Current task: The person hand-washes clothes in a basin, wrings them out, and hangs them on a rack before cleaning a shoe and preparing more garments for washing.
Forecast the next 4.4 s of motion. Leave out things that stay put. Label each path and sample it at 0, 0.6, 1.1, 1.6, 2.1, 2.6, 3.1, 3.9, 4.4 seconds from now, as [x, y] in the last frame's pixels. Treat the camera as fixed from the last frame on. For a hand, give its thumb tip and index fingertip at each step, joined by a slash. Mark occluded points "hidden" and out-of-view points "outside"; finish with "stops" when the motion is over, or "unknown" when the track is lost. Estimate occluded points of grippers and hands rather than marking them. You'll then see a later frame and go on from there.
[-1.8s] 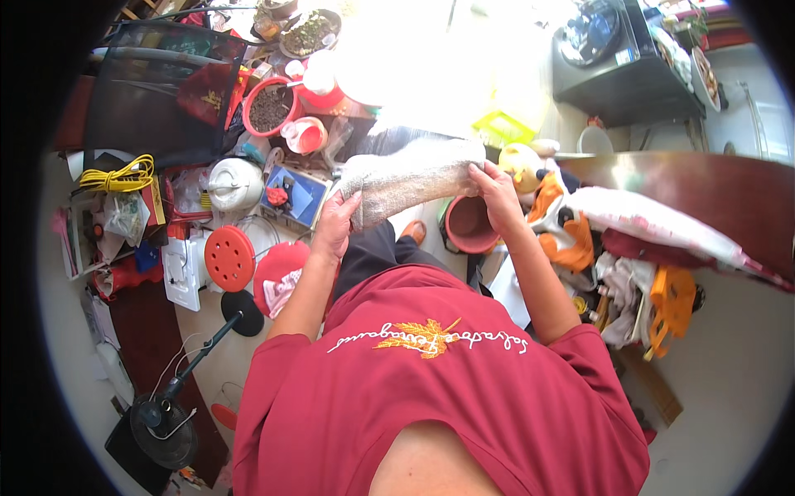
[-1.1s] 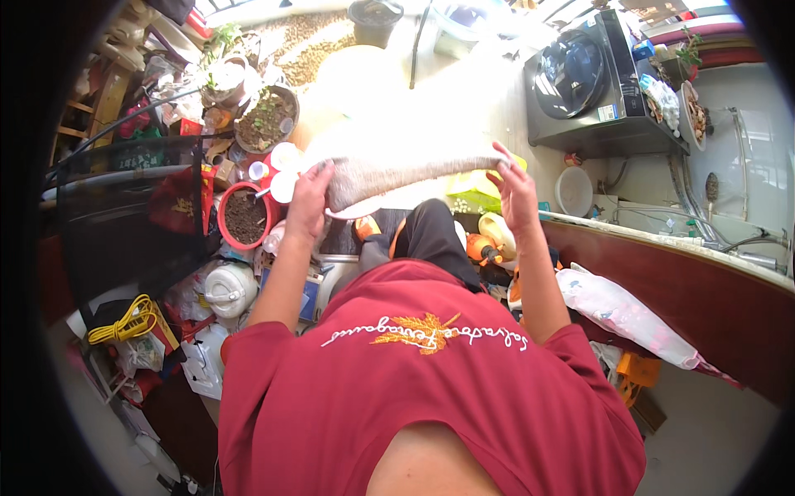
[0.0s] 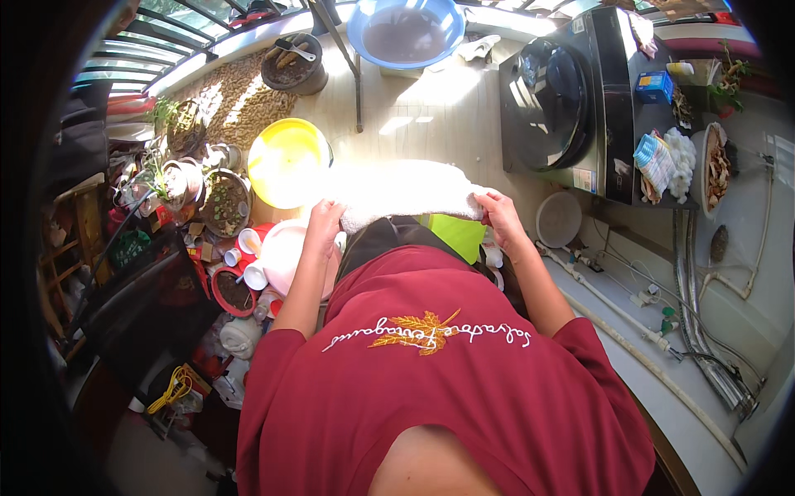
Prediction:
light grey washcloth: [410, 196] [435, 77] [399, 24] [394, 18] stops
left hand: [345, 204]/[353, 199] [379, 66]/[386, 66] [361, 47]/[358, 52] [374, 28]/[368, 40] [385, 32]/[390, 33] [377, 34]/[379, 40] [385, 29]/[388, 31] [381, 31]/[376, 42] [382, 33]/[389, 36]
right hand: [479, 196]/[473, 198] [493, 62]/[488, 63] [442, 41]/[445, 42] [412, 29]/[416, 25] [396, 27]/[401, 31] [410, 26]/[414, 26] [382, 32]/[384, 31] [401, 35]/[403, 34] [388, 28]/[394, 33]

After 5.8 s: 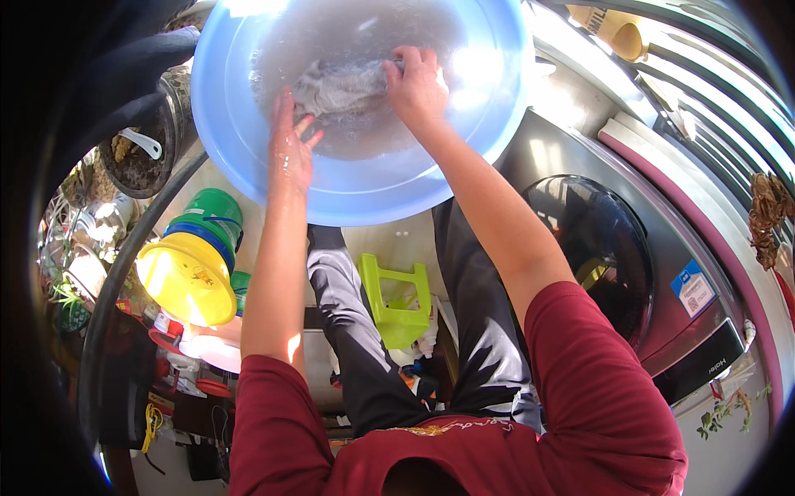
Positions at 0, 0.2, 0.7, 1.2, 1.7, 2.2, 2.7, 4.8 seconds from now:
light grey washcloth: [342, 87] [331, 84] [317, 100] [337, 86] [316, 114] [332, 107] [332, 122] [346, 92]
left hand: [286, 94]/[293, 91] [301, 84]/[304, 85] [300, 89]/[315, 82] [293, 98]/[293, 96] [287, 102]/[304, 94] [296, 89]/[308, 86] [303, 98]/[323, 97] [291, 88]/[293, 87]
right hand: [392, 61]/[403, 58] [340, 110]/[341, 99] [307, 107]/[327, 113] [364, 99]/[366, 95] [312, 100]/[323, 100] [312, 136]/[313, 126] [340, 102]/[352, 102] [382, 91]/[385, 81]

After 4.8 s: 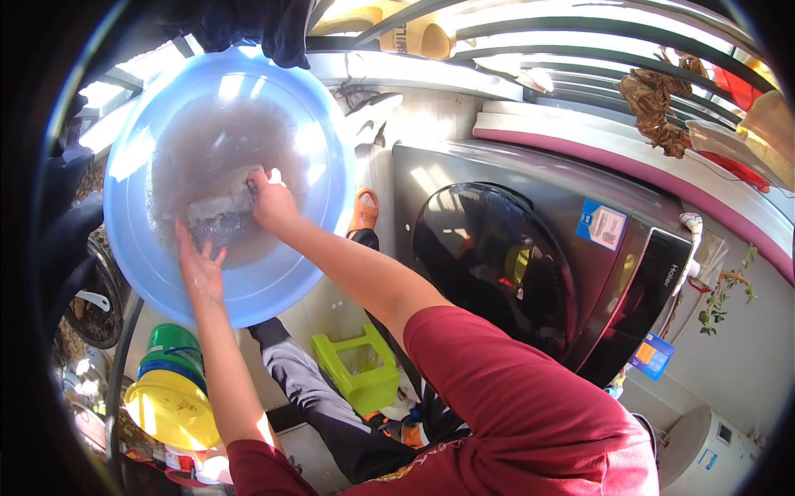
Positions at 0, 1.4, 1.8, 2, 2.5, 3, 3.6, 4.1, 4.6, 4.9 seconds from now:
light grey washcloth: [224, 208] [216, 265] [222, 209] [225, 217] [245, 258] [226, 326] [148, 305] outside outside [170, 495]
left hand: [180, 224]/[184, 218] [193, 224]/[206, 219] [183, 230]/[195, 223] [198, 228]/[214, 225] [207, 245]/[235, 231] [252, 334]/[230, 274] [226, 349]/[200, 324] [249, 484]/[241, 461] [255, 478]/[235, 455] [196, 452]/[145, 398]
right hand: [250, 196]/[250, 186] [207, 318]/[211, 307] [245, 206]/[244, 189] [252, 225]/[241, 211] [248, 245]/[226, 231] [205, 340]/[183, 325] [98, 292]/[125, 250] unknown

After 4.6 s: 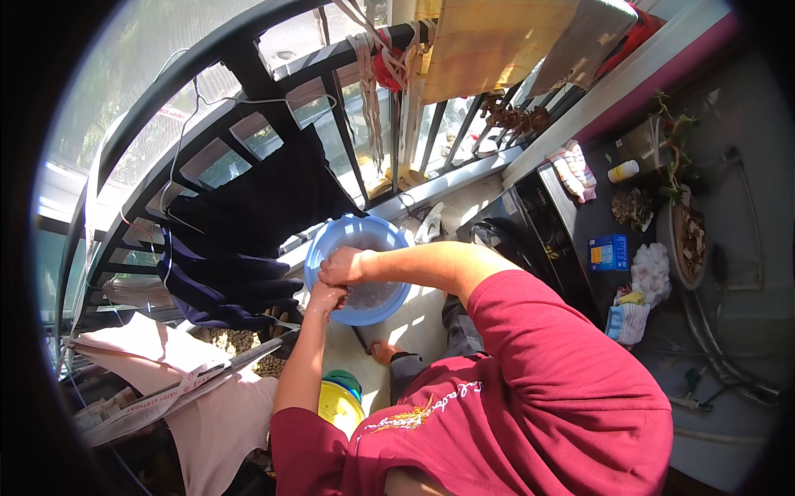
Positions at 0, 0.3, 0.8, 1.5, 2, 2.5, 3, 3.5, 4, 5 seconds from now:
light grey washcloth: [328, 281] [328, 278] [328, 272] [336, 273] [341, 273] [354, 274] [357, 291] [356, 295] [343, 293] [355, 309]
left hand: [348, 291]/[346, 285] [338, 283]/[330, 277] [333, 282]/[329, 274] [344, 285]/[341, 281] [341, 280]/[335, 273] [367, 285]/[339, 272] [346, 293]/[346, 286] [341, 299]/[345, 299] [323, 301]/[344, 295] [342, 298]/[346, 297]
right hand: [335, 279]/[331, 273] [342, 282]/[338, 278] [342, 275]/[319, 261] [339, 274]/[335, 267] [350, 276]/[341, 266] [341, 268]/[344, 262] [350, 271]/[353, 263] [354, 267]/[354, 275] [336, 313]/[335, 303] [352, 283]/[353, 295]

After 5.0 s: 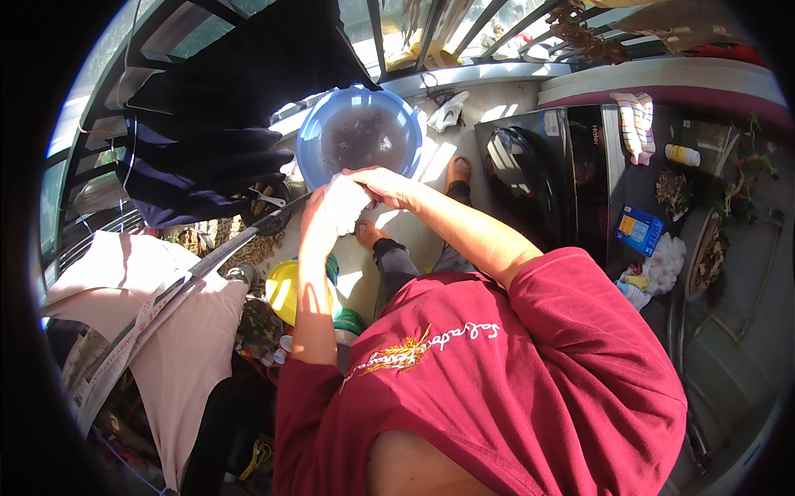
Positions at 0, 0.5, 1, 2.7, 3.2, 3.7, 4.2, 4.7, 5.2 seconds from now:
light grey washcloth: [347, 202] [331, 190] [321, 191] [362, 164] [351, 179] [318, 192] [335, 209] [355, 193] [326, 261]
left hand: [332, 190]/[338, 186] [300, 208]/[316, 188] [276, 188]/[299, 153] [366, 157]/[359, 138] [372, 228]/[339, 184] [299, 215]/[315, 195] [358, 224]/[356, 209] [374, 219]/[367, 189] [325, 265]/[326, 257]
right hand: [348, 169]/[347, 183] [311, 230]/[304, 215] [321, 182]/[284, 173] [383, 131]/[357, 137] [350, 122]/[335, 133] [307, 128]/[314, 145] [346, 198]/[357, 172] [365, 200]/[366, 185] [374, 214]/[373, 215]

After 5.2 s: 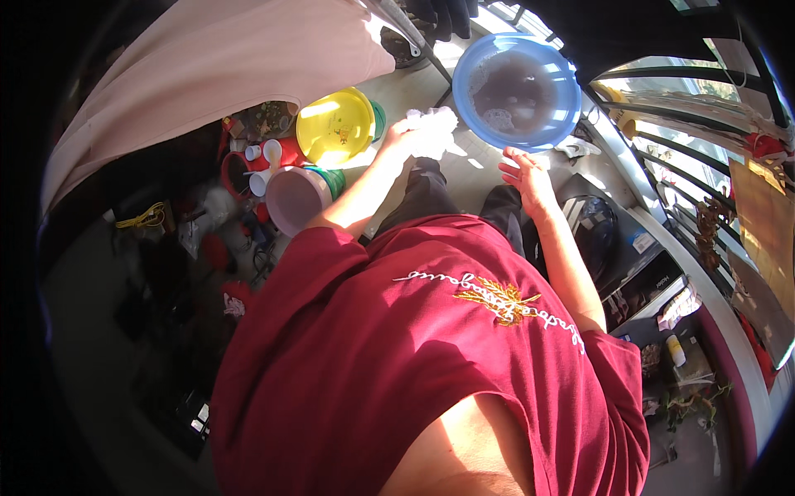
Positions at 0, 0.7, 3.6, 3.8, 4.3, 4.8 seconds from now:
light grey washcloth: [431, 130] [256, 197] hidden hidden [226, 274] hidden
bunch of yellow and grey towels: [765, 236] [765, 236] hidden [760, 221] [374, 163] [281, 213]
left hand: [428, 131]/[432, 127] [238, 212]/[241, 216] unknown
right hand: [516, 151]/[507, 149] [533, 171]/[526, 167] unknown

